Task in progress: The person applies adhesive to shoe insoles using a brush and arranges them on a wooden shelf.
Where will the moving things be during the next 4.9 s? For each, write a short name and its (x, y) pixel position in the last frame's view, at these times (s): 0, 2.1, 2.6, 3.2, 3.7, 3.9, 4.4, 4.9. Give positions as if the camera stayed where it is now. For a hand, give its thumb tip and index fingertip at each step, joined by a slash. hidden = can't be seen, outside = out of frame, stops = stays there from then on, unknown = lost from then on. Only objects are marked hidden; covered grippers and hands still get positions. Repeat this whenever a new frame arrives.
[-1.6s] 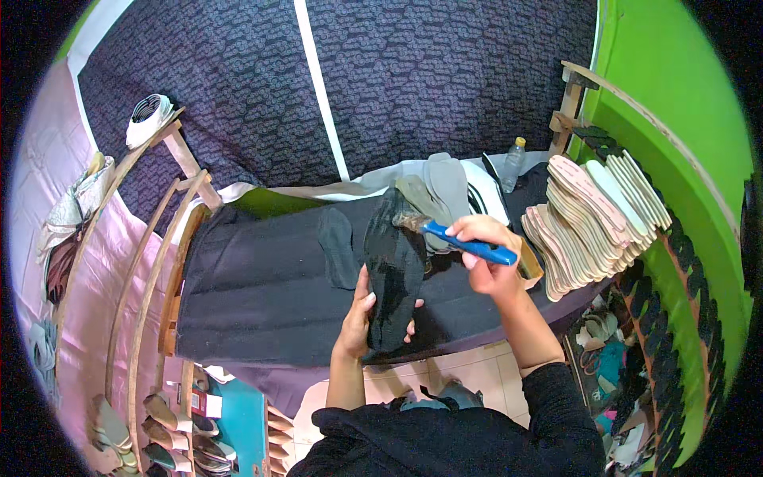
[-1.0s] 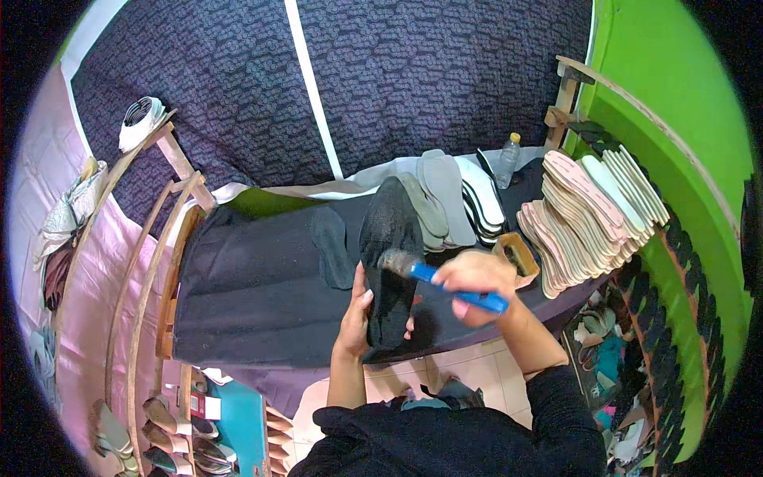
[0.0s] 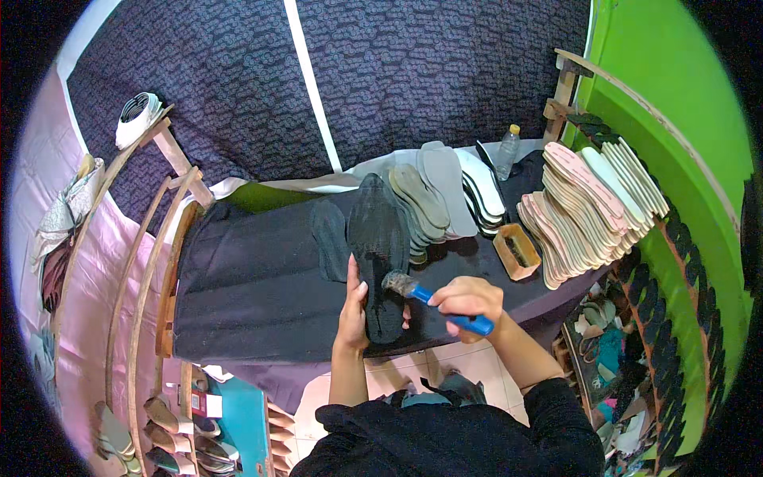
black insole: (379, 254) (385, 256) (386, 253) (373, 251) (369, 251) (371, 255) (369, 254) (357, 252)
blue-handled brush: (439, 303) (407, 321) (408, 329) (417, 322) (423, 343) (433, 331) (432, 305) (423, 316)
left hand: (363, 287)/(352, 254) (355, 283)/(370, 250) (353, 280)/(369, 249) (362, 276)/(366, 247) (357, 273)/(355, 246) (361, 276)/(359, 247) (354, 276)/(352, 250) (346, 271)/(342, 245)
right hand: (441, 325)/(443, 308) (415, 338)/(409, 329) (421, 350)/(410, 340) (421, 344)/(418, 333) (429, 362)/(421, 350) (432, 350)/(431, 337) (429, 327)/(430, 310) (423, 339)/(422, 320)

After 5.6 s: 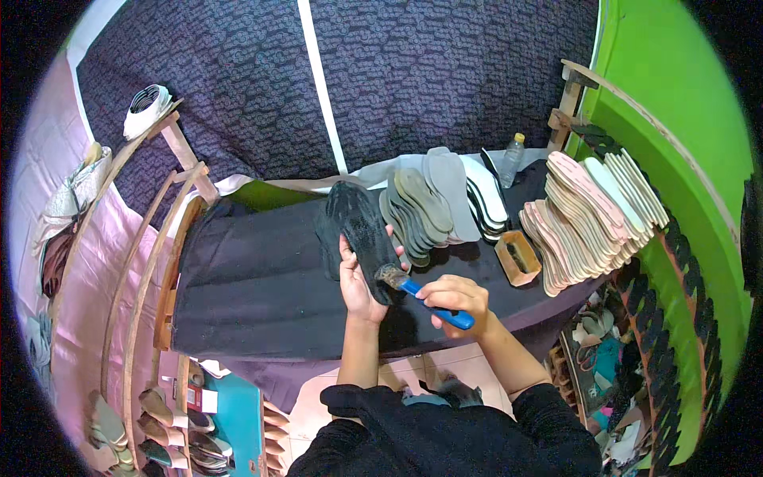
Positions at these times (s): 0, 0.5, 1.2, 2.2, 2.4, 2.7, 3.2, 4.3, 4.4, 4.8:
black insole: (365, 237) (378, 218) (390, 232) (379, 227) (388, 230) (396, 235) (406, 245) (415, 248) stops
blue-handled brush: (426, 297) (442, 295) (430, 315) (427, 334) (447, 295) (452, 291) (485, 247) (499, 214) (503, 224) (483, 226)
left hand: (350, 251)/(347, 227) (361, 253)/(367, 225) (370, 272)/(371, 246) (363, 271)/(362, 242) (367, 272)/(366, 245) (374, 279)/(377, 249) (376, 287)/(390, 260) (381, 294)/(395, 269) stops
right hand: (426, 315)/(428, 300) (440, 319)/(447, 298) (428, 340)/(431, 321) (431, 349)/(428, 339) (441, 326)/(448, 304) (448, 326)/(454, 301) (490, 268)/(493, 247) (500, 237)/(507, 215) (504, 244)/(510, 220) (489, 260)/(490, 232)

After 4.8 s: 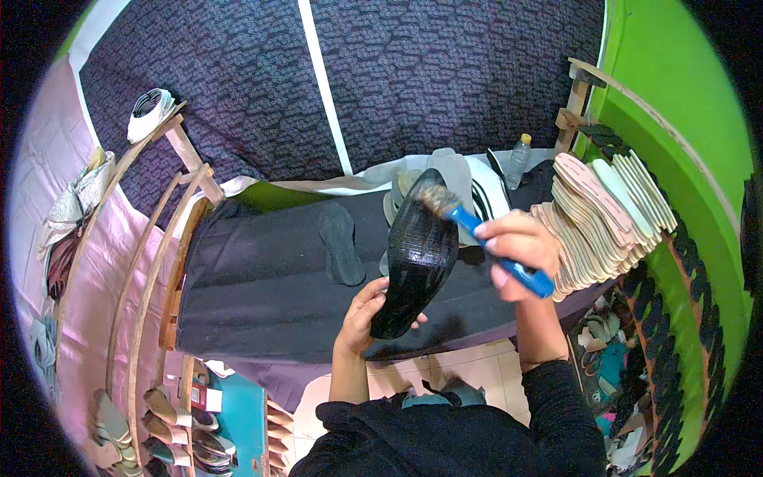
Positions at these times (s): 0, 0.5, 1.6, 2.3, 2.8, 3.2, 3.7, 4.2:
black insole: (420, 253) (417, 252) (407, 249) (403, 248) (407, 249) (393, 239) (371, 233) (367, 242)
blue-handled brush: (483, 237) (473, 242) (460, 251) (443, 266) (443, 257) (433, 273) (405, 334) (414, 311)
left hand: (382, 299)/(396, 276) (380, 298)/(395, 274) (373, 295)/(383, 269) (370, 292)/(378, 265) (374, 289)/(384, 262) (370, 276)/(372, 249) (354, 269)/(352, 241) (350, 271)/(352, 243)
right hand: (488, 273)/(491, 243) (464, 276)/(473, 247) (462, 293)/(467, 262) (446, 296)/(446, 283) (441, 290)/(443, 274) (437, 302)/(435, 287) (419, 354)/(408, 348) (418, 335)/(416, 323)

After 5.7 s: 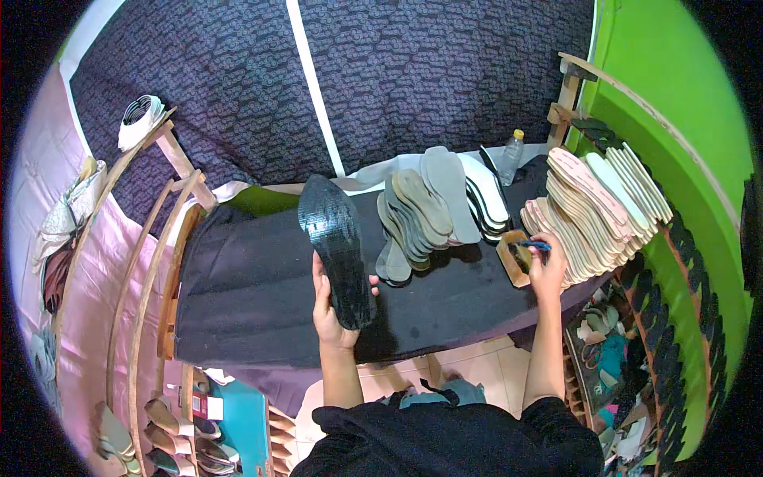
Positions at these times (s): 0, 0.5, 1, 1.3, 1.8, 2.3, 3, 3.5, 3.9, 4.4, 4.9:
black insole: (337, 248) (344, 248) (351, 251) (355, 253) (389, 254) (451, 249) (669, 343) hidden hidden hidden hidden
blue-handled brush: (531, 246) (517, 257) stops
right hand: (532, 248)/(537, 240) (518, 266)/(518, 253) (526, 271)/(532, 252) (518, 275)/(521, 264) (432, 267)/(414, 254) (479, 275)/(474, 260) (658, 382)/(663, 367) unknown

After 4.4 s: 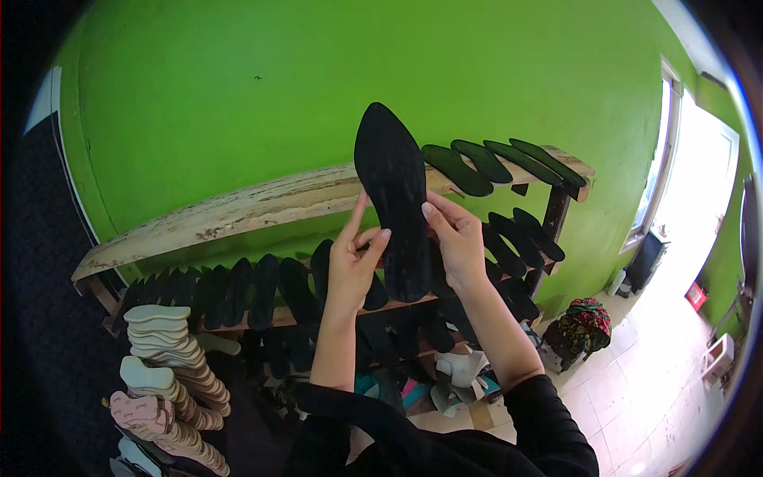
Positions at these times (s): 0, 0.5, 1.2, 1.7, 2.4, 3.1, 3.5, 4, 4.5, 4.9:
black insole: (397, 200) (401, 205) (411, 186) (411, 178) (406, 176) (406, 176) (406, 176) hidden hidden hidden
left hand: (391, 233)/(362, 193) (387, 204)/(368, 179) (405, 210)/(392, 185) (410, 205)/(388, 185) (341, 279)/(321, 259) outside outside unknown
right hand: (425, 207)/(420, 196) (413, 270)/(430, 208) (419, 232)/(435, 199) (420, 216)/(435, 197) (438, 249)/(457, 228) (345, 397)/(347, 382) (283, 459)/(281, 452) outside outside outside

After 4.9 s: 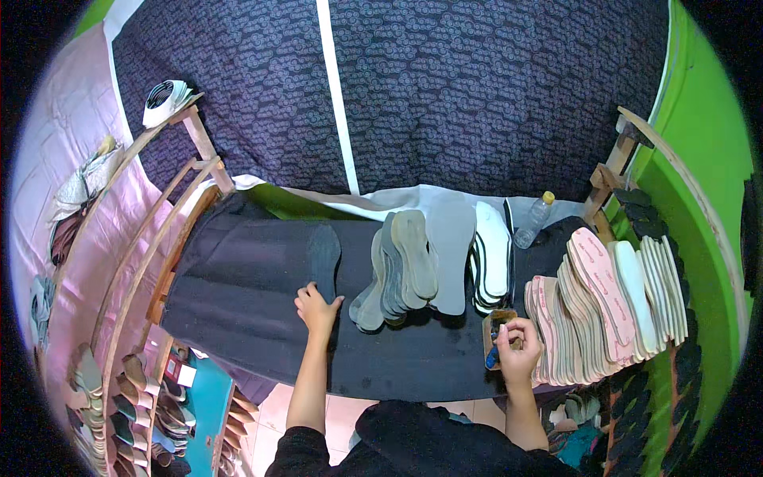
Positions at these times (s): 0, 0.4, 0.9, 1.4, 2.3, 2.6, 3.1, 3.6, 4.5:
blue-handled brush: (495, 349) (495, 349) (495, 349) (498, 349) (504, 349) (514, 350) (423, 353) (405, 356) (404, 335)
black insole: (323, 262) (321, 261) (317, 266) (437, 278) (409, 322) (399, 326) (397, 332) (382, 339) (378, 343)
left hand: (338, 299)/(315, 286) (332, 297)/(305, 285) (321, 303)/(295, 288) (427, 348)/(395, 307) (384, 312)/(426, 318) (372, 321)/(416, 321) (370, 327)/(414, 327) (360, 334)/(398, 330) (357, 338)/(390, 330)
right hand: (502, 328)/(509, 327) (508, 331)/(515, 329) (506, 337)/(513, 337) (444, 332)/(443, 309) (493, 354)/(501, 341) (514, 360)/(515, 346) (422, 369)/(427, 356) (407, 371)/(403, 361) (412, 350)/(406, 347)

